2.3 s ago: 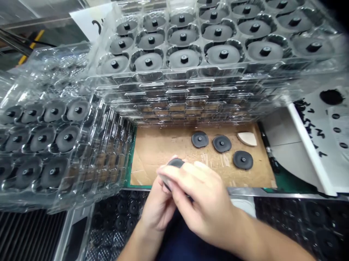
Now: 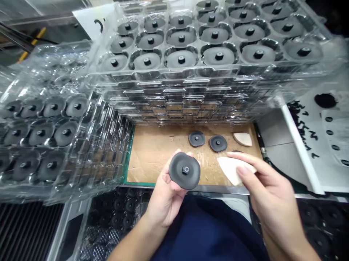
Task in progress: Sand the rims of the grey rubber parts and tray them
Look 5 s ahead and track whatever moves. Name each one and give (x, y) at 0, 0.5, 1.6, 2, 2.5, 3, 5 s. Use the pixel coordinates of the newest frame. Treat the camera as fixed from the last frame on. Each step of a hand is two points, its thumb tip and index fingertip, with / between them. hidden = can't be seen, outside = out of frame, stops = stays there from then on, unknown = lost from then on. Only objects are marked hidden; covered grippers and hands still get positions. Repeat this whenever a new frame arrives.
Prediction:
grey rubber disc: (184, 171) (178, 178) (170, 162) (168, 163) (172, 171) (172, 169) (180, 182)
beige wedge sanding pad: (234, 170) (174, 169) (191, 172) (198, 175) (176, 180) (207, 173) hidden
left hand: (184, 182)/(181, 152) (185, 183)/(190, 162) (164, 162)/(160, 146) (162, 166)/(161, 148) (177, 178)/(172, 157) (175, 175)/(168, 150) (178, 187)/(180, 166)
right hand: (233, 165)/(226, 155) (189, 182)/(174, 173) (190, 177)/(189, 169) (199, 169)/(193, 173) (175, 178)/(167, 183) (203, 172)/(197, 166) (190, 165)/(174, 167)

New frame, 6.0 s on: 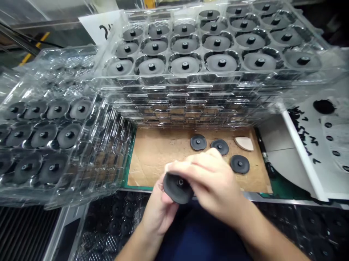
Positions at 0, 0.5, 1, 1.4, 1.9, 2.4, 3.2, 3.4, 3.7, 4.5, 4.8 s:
grey rubber disc: (176, 186) (173, 188) (177, 185) (174, 179) (174, 178) (175, 179) (179, 172) (176, 186) (182, 182) (181, 189) (180, 186)
beige wedge sanding pad: (170, 167) (203, 171) (181, 173) (209, 184) (216, 175) (193, 181) (174, 178) (176, 182) (198, 189) (194, 170) (195, 173)
right hand: (188, 176)/(172, 176) (200, 176)/(189, 169) (192, 186)/(177, 184) (205, 177)/(197, 174) (215, 170)/(207, 165) (195, 180)/(185, 181) (191, 184)/(177, 176) (177, 183)/(164, 182) (195, 185)/(184, 186) (197, 166)/(192, 159) (197, 177)/(193, 167)

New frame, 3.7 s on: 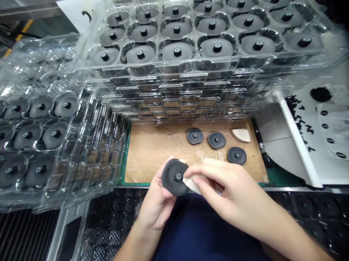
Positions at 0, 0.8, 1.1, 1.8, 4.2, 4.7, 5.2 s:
grey rubber disc: (176, 177) (175, 184) (174, 182) (172, 175) hidden (145, 188) (170, 184)
beige wedge sanding pad: (193, 183) (191, 165) (192, 167) (200, 167) (158, 179) (171, 159) (168, 158)
left hand: (179, 189)/(174, 160) (171, 192)/(177, 164) (161, 192)/(173, 163) (170, 186)/(170, 158) unknown
right hand: (190, 180)/(179, 181) (193, 160)/(188, 154) (194, 171)/(190, 162) (201, 172)/(192, 161) (165, 175)/(150, 180) (178, 159)/(171, 155) (194, 177)/(184, 165)

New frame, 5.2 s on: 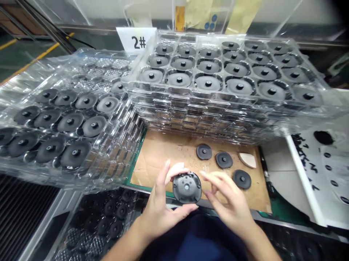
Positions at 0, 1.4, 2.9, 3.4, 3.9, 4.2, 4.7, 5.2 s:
grey rubber disc: (187, 188) outside hidden hidden hidden hidden hidden hidden
grey rubber disc: hidden hidden (287, 114) (318, 138) outside (223, 178) (153, 166) (157, 166)
left hand: (190, 204)/(169, 162) outside/(76, 260) unknown
right hand: (205, 187)/(198, 174) (176, 212)/(179, 217) (284, 112)/(287, 110) (324, 129)/(308, 129) outside/(319, 168) (238, 168)/(214, 158) (178, 169)/(177, 157) (159, 176)/(158, 155)

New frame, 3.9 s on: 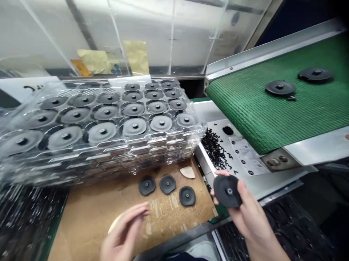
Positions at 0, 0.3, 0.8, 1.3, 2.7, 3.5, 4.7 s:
beige wedge sanding pad: (116, 223) (116, 223) (120, 230) (111, 229) outside (104, 242) outside
grey rubber disc: (228, 191) (145, 234) outside outside outside outside outside
left hand: (151, 223)/(153, 208) (149, 257)/(138, 213) outside/(49, 253) outside/(62, 247) outside/(42, 257) outside/(45, 252) outside/(111, 235)
right hand: (233, 178)/(214, 176) (149, 218)/(143, 204) (100, 246)/(104, 223) outside/(59, 248) outside outside outside

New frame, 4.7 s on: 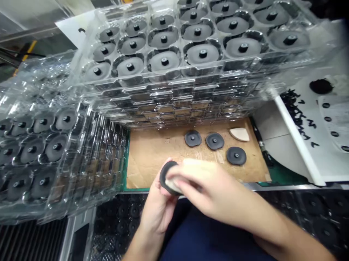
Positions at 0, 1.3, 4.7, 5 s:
beige wedge sanding pad: (174, 183) (177, 163) (162, 163) (182, 178)
grey rubber disc: (170, 178) (183, 193) hidden (162, 174)
left hand: (175, 181)/(172, 163) (176, 203)/(181, 169) unknown
right hand: (170, 184)/(158, 185) (188, 167)/(171, 170) (171, 169)/(160, 171) (183, 173)/(179, 172)

